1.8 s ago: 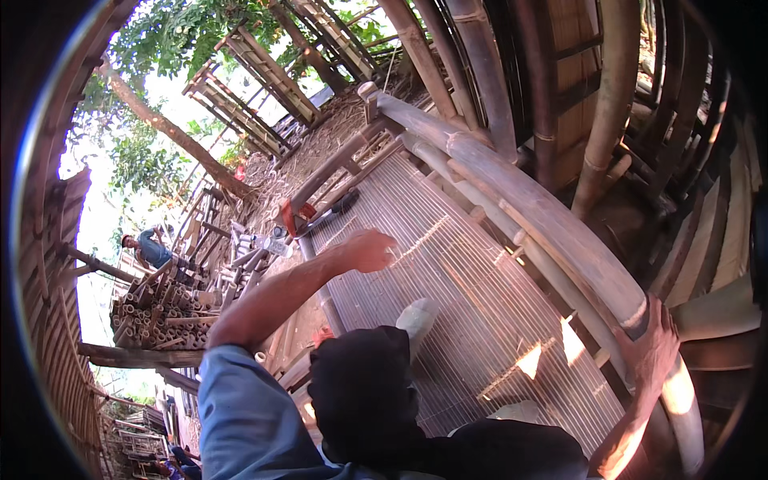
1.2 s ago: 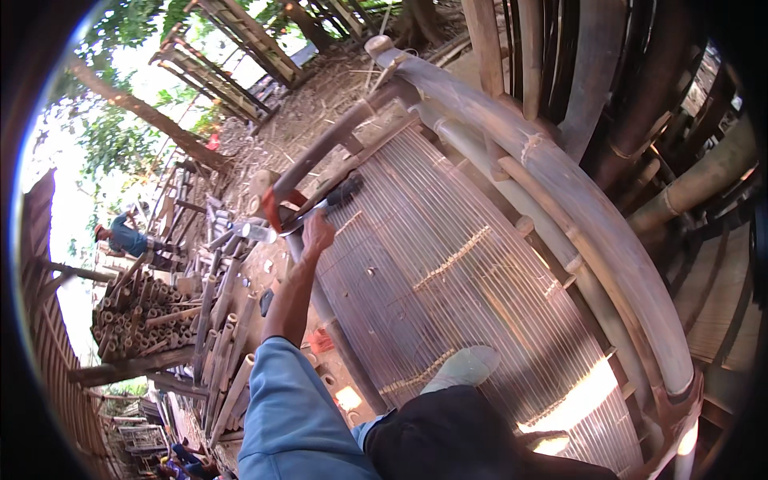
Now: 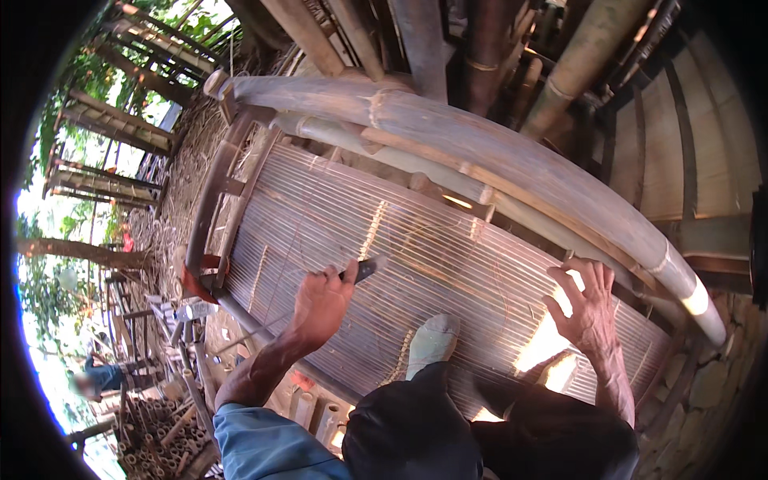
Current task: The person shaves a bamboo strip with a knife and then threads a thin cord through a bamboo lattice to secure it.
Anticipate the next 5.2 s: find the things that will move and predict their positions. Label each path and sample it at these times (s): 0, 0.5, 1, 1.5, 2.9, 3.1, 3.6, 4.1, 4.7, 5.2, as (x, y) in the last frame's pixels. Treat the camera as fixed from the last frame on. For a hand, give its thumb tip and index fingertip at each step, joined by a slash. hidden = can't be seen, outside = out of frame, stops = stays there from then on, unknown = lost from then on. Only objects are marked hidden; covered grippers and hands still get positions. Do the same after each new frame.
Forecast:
large knife with dark handle: (352, 275) (535, 320) hidden hidden (539, 310) (539, 310) (539, 301) (555, 330) (583, 416) (609, 429)
long thin bamboo strip: hidden (218, 107) (225, 115) (222, 115) (377, 309) (364, 312) hidden (696, 388) (592, 355) (653, 365)
left hand: (336, 291)/(353, 259) (513, 319)/(528, 305) (214, 120)/(239, 124) (224, 115)/(230, 117) (177, 197)/(168, 178) (191, 177)/(181, 162) unknown
right hand: (551, 303)/(556, 270) (528, 328)/(539, 279) (563, 329)/(563, 311) (558, 358)/(566, 335) (529, 374)/(531, 367) (528, 380)/(535, 369) (557, 333)/(573, 308) (577, 364)/(591, 354) (579, 406)/(577, 415) (617, 423)/(610, 419)

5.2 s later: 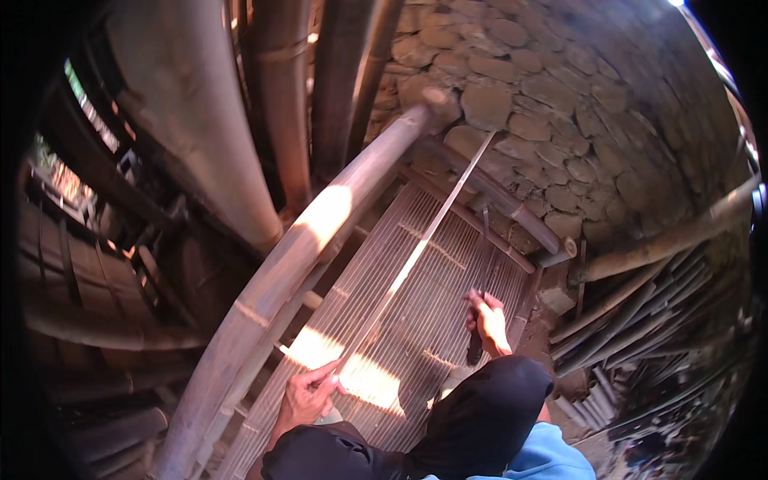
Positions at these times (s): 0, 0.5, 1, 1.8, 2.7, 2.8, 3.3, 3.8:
large knife with dark handle: (481, 294) (487, 192) (506, 221) (467, 233) (423, 307) (412, 348) (402, 343) (435, 267)
long thin bamboo strip: (384, 302) (442, 245) (490, 283) (469, 302) (447, 334) (446, 324) (442, 319) (452, 319)
left hand: (333, 381)/(337, 363) (309, 444)/(308, 431) (460, 436)/(451, 424) (463, 325)/(461, 329) (443, 369)/(442, 352) (439, 372)/(437, 355) (437, 370)/(436, 357) (443, 373)/(445, 364)
right hand: (473, 292)/(467, 299) (473, 207)/(466, 208) (502, 256)/(495, 261) (488, 260)/(486, 271) (464, 324)/(471, 326) (445, 356)/(460, 342) (440, 347)/(455, 340) (466, 287)/(480, 288)

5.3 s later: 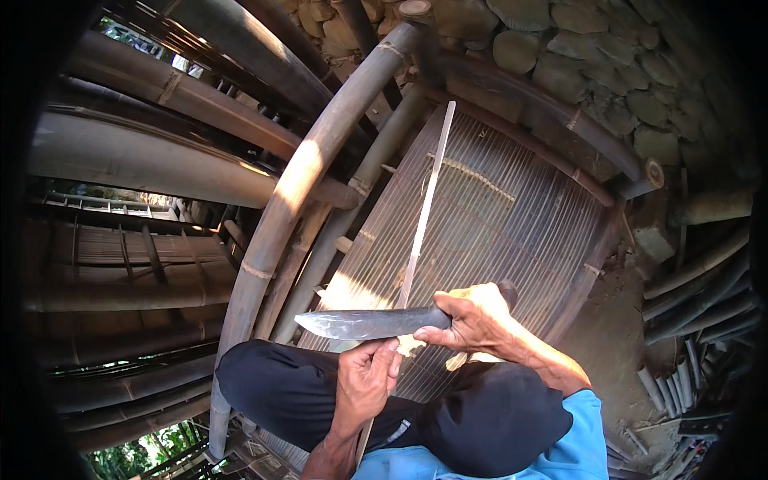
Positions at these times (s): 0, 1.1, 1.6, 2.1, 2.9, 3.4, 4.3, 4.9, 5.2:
large knife with dark handle: (402, 322) (418, 271) (464, 197) (455, 192) (476, 195) (550, 158) (472, 252) (427, 295) (439, 257)
long thin bamboo strip: (408, 282) (420, 278) (437, 275) (438, 268) (464, 261) (445, 263) (434, 289) (438, 276) (438, 283)
left hand: (394, 341)/(407, 334) (397, 354)/(411, 344) (406, 358)/(419, 346) (402, 360)/(415, 348) (414, 366)/(429, 371) (404, 344)/(431, 340) (411, 348)/(428, 331) (411, 356)/(430, 351) (413, 354)/(431, 353)
right hand: (418, 333)/(456, 314) (445, 281)/(473, 275) (485, 222)/(505, 242) (487, 203)/(509, 219) (486, 222)/(515, 230) (559, 184)/(559, 220) (476, 266)/(499, 278) (450, 310)/(482, 291) (467, 288)/(500, 274)

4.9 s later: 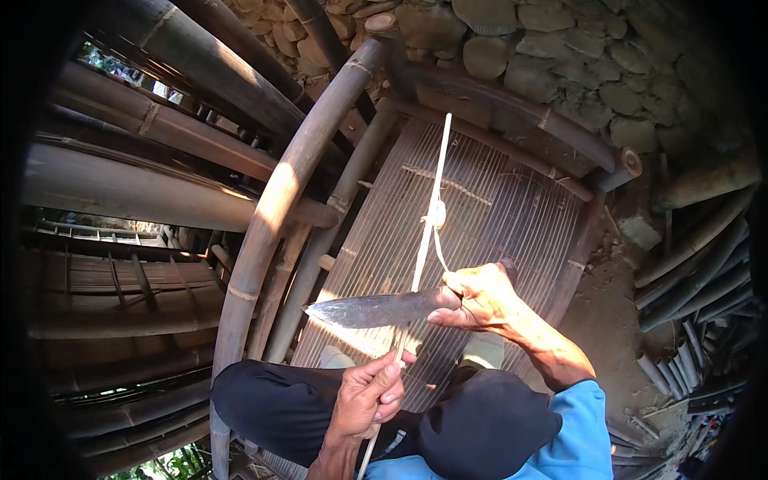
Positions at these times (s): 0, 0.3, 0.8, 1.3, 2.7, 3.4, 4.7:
large knife with dark handle: (406, 307) (414, 269) (549, 155) (424, 291) (495, 203) (535, 219) (541, 220)
long thin bamboo strip: (414, 288) (414, 295) (442, 288) (424, 291) (437, 292) (440, 294) (295, 394)
left hand: (394, 368)/(414, 362) (395, 366)/(414, 363) (407, 380)/(422, 372) (405, 367)/(412, 351) (410, 374)/(408, 359) (405, 377)/(415, 365) outside/(245, 464)
right hand: (429, 321)/(461, 298) (445, 297)/(477, 280) (548, 164)/(555, 203) (440, 303)/(476, 290) (502, 224)/(529, 250) (534, 227)/(551, 229) (339, 327)/(330, 308)

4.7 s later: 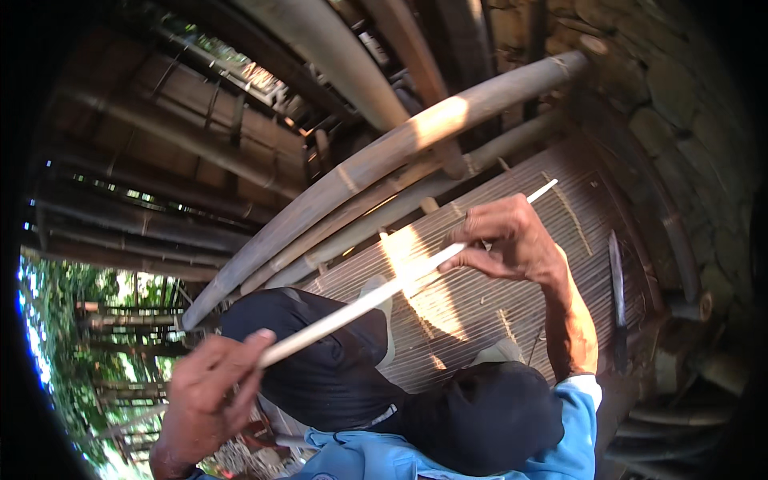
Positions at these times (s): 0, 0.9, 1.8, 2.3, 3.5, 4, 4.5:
long thin bamboo strip: (372, 300) (294, 71) (295, 284) (303, 283) (396, 231) (429, 211) (418, 224)
left hand: (250, 379)/(263, 338) (277, 135)/(284, 115) (275, 297)/(273, 315) (277, 300)/(271, 315) (338, 281)/(330, 275) (345, 270)/(341, 267) (341, 272)/(332, 271)
right hand: (449, 265)/(452, 244) (321, 231)/(323, 227) (435, 213)/(434, 209) (416, 220)/(419, 219) (415, 230)/(427, 234) (528, 158)/(552, 143) (525, 170)/(549, 156)

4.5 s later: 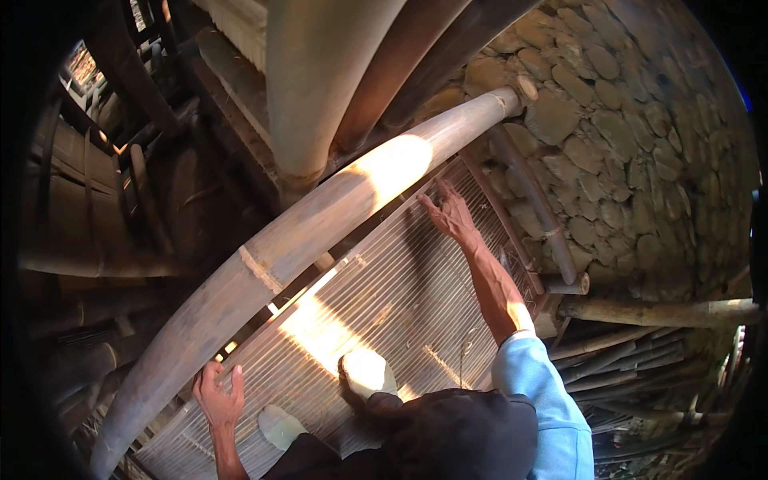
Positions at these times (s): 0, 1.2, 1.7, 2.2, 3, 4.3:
long thin bamboo strip: (318, 284) hidden (201, 376) (199, 382) (192, 394) (192, 394)
thin cord: hidden hidden hidden (215, 378) (222, 384) (212, 395)
left hand: (236, 368)/(222, 369) (243, 349)/(233, 345) (211, 392)/(197, 398) (217, 385)/(202, 375) (225, 402)/(220, 398) (224, 377)/(236, 389)
right hand: (420, 197)/(439, 178) (365, 226)/(365, 212) (264, 319)/(258, 313) (234, 338)/(238, 329) (235, 369)/(233, 360) (249, 399)/(247, 385)

